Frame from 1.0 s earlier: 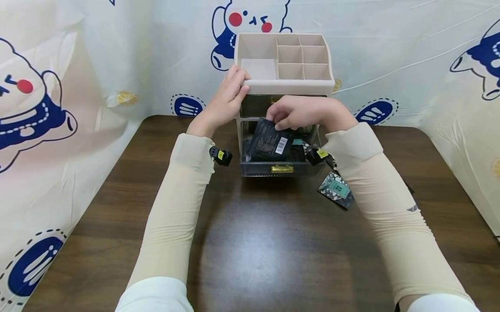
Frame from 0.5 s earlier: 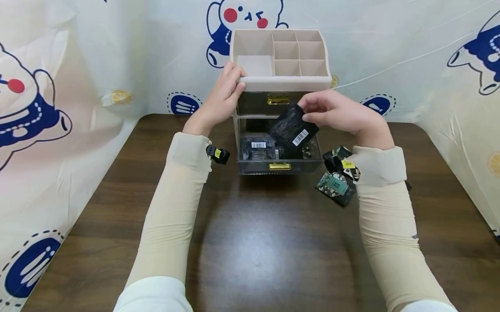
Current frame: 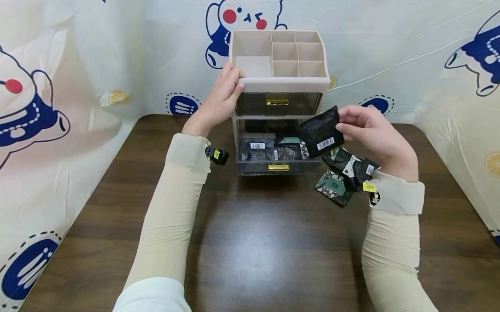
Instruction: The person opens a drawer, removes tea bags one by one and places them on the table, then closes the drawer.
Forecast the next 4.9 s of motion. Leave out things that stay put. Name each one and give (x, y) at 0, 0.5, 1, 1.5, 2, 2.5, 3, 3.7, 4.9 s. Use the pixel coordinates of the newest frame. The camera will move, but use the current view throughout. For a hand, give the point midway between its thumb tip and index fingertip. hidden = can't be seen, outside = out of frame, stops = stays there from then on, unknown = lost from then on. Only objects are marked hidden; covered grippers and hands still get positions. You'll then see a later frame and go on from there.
black tea bag with barcode: (320, 133) (350, 138) (366, 150) (359, 169) (351, 175) stops
right hand: (327, 126) (360, 134) (373, 147) (362, 163) (365, 161) (345, 137) (309, 120) (259, 123) (249, 135)

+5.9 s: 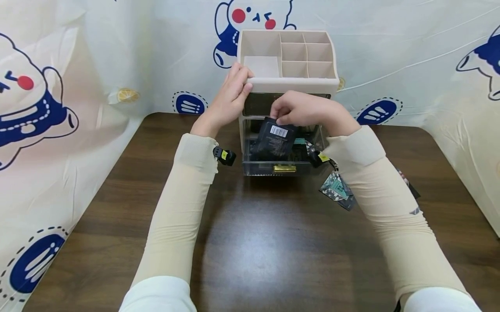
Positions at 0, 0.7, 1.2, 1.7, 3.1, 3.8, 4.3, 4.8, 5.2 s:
black tea bag with barcode: (275, 141) (325, 123) (367, 135) (385, 156) (374, 183) stops
right hand: (268, 121) (328, 108) (376, 125) (394, 150) (357, 135) (277, 129) (268, 138) stops

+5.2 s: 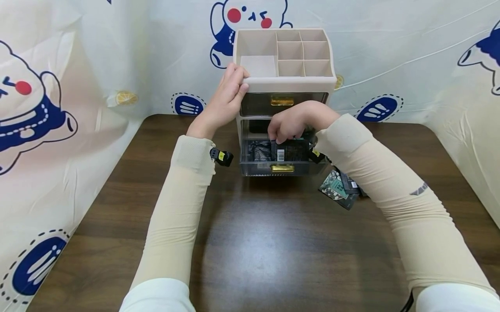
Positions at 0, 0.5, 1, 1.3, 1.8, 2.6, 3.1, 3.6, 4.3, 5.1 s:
black tea bag with barcode: (290, 151) (290, 148) (305, 136) (323, 130) (352, 149) (372, 171) (386, 170) (392, 175) (397, 187) (397, 187)
right hand: (267, 141) (271, 137) (289, 117) (310, 111) (346, 130) (371, 157) (389, 159) (395, 162) (378, 144) (283, 114)

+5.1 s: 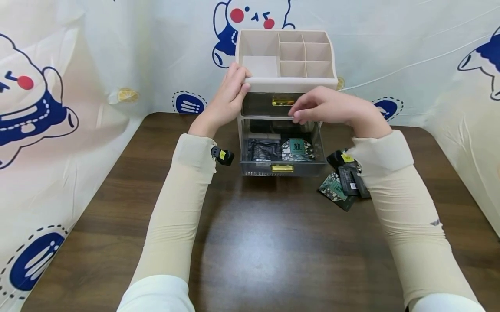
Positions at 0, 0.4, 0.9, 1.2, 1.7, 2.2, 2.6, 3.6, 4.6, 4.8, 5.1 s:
black tea bag with barcode: (264, 150) (264, 150) (264, 150) (264, 150) (264, 149) (265, 149) (266, 146) (296, 134) (357, 163) (362, 173) (365, 179)
right hand: (285, 115) (261, 127) (246, 138) (244, 141) (246, 139) (247, 139) (253, 129) (301, 112) (368, 149) (372, 159) (372, 166)

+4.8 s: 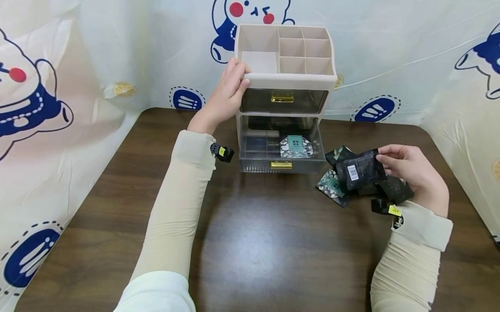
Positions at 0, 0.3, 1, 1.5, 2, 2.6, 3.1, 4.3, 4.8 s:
black tea bag with barcode: (362, 170) (364, 176) (367, 219) stops
green floral tea bag: (296, 146) (296, 146) (296, 146) (296, 146) (296, 146) (296, 150) (296, 150) (321, 132) (367, 149)
right hand: (370, 156) (370, 163) (349, 138) (290, 121) (275, 136) (274, 139) (277, 143) (321, 113) (374, 139)

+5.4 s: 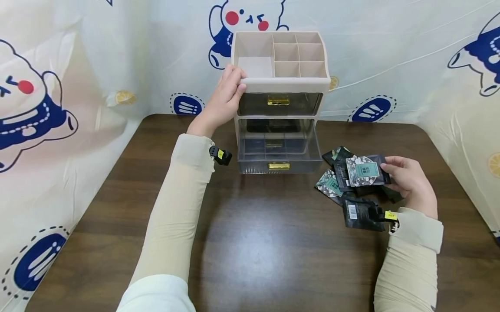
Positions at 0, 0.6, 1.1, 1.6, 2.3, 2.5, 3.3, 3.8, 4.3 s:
green floral tea bag: (367, 171) (357, 192) stops
translucent drawer with gold handle: (279, 162) (279, 162) (279, 162) (278, 161) (276, 128) stops
translucent drawer with gold handle: (274, 146) (274, 146) (274, 146) (274, 146) (274, 146) (274, 146) (274, 146) (273, 153) (274, 171)
right hand: (375, 162) (372, 159) (303, 160) (283, 167) (280, 130) (281, 128) (270, 142) (267, 151) (270, 171)

